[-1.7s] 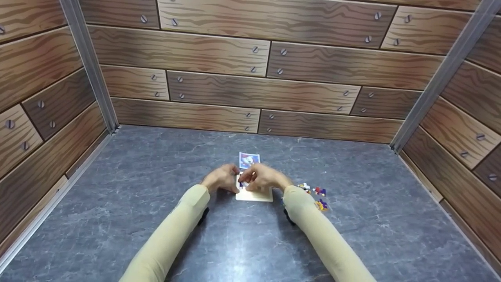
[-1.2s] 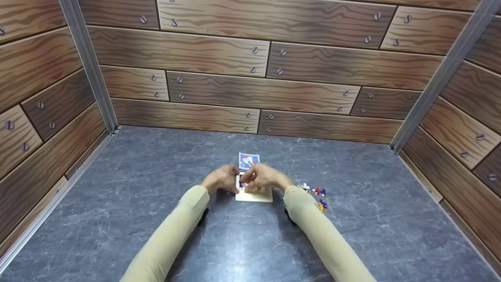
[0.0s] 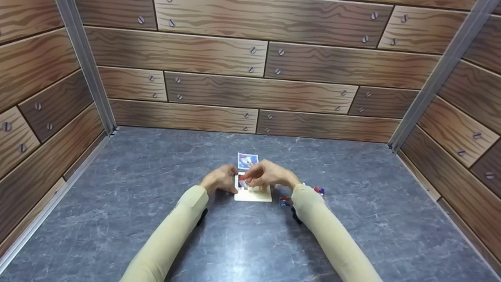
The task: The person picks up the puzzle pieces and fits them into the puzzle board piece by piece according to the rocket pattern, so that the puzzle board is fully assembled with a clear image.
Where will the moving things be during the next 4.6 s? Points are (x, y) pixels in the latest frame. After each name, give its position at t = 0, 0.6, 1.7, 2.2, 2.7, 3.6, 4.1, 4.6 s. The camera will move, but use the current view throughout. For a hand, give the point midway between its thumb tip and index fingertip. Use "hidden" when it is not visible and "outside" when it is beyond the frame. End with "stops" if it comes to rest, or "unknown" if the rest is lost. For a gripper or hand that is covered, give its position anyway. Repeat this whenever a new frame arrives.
white and yellow puzzle piece: (303, 187) (303, 187) (303, 187) (303, 187) (303, 187) (299, 184) (293, 183) (284, 183)
right hand: (255, 185) (271, 184) (298, 185) (307, 189) (306, 191) (302, 188) (296, 186) (287, 186)

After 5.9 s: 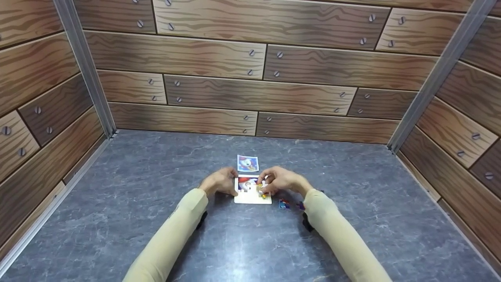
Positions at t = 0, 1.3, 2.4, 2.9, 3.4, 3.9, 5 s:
white and yellow puzzle piece: (263, 186) (253, 187) stops
right hand: (268, 191) (258, 190) (258, 192) (259, 192) (258, 192) (259, 192) (282, 185)

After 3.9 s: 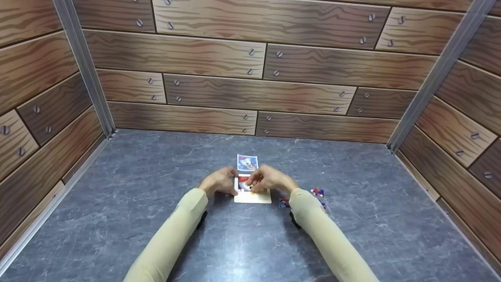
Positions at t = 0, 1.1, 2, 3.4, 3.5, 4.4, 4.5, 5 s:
red and dark blue puzzle piece: (318, 192) (318, 192) (318, 192) (317, 188) (317, 187) (317, 186) (316, 185) (308, 185)
right hand: (258, 191) (282, 184) (305, 186) (320, 190) (320, 190) (322, 191) (321, 190) (313, 188)

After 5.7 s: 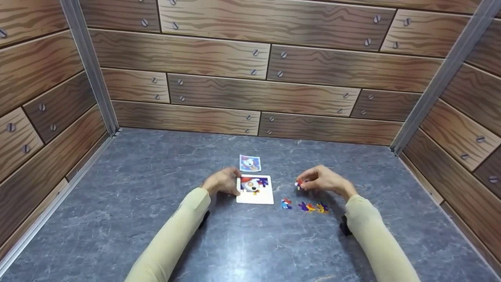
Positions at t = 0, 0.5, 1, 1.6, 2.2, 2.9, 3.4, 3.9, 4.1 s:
red and dark blue puzzle piece: (300, 183) (293, 183) (283, 184) (273, 183) (267, 184) (263, 186) stops
right hand: (304, 187) (298, 185) (290, 186) (281, 185) (275, 186) (270, 189) stops

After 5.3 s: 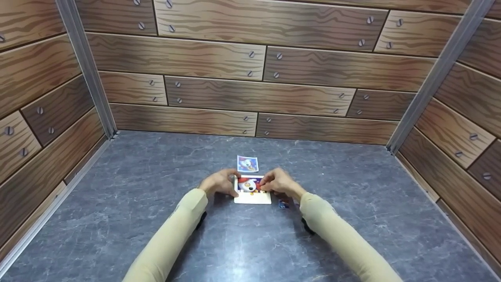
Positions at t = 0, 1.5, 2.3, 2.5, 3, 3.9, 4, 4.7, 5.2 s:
light blue and red puzzle piece: (283, 204) (283, 204) (281, 203) (281, 202) (280, 199) (277, 193) (276, 192) (263, 190) (255, 190)
right hand: (268, 190) (284, 203) (286, 207) (286, 207) (285, 204) (280, 197) (279, 195) (267, 192) (260, 192)

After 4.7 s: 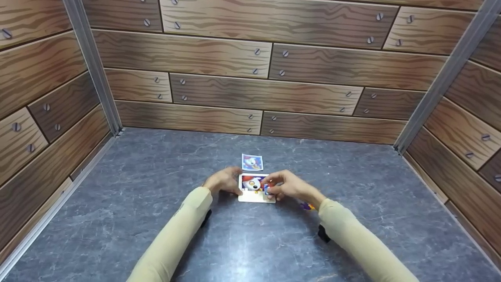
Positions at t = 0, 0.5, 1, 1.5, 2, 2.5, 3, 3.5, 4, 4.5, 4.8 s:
light blue and red puzzle piece: (268, 189) (260, 189) (252, 191) (247, 194) stops
right hand: (272, 191) (265, 191) (258, 192) (254, 194) (253, 195) (255, 194) (254, 193) (253, 194) (255, 196) (255, 197) (258, 193)

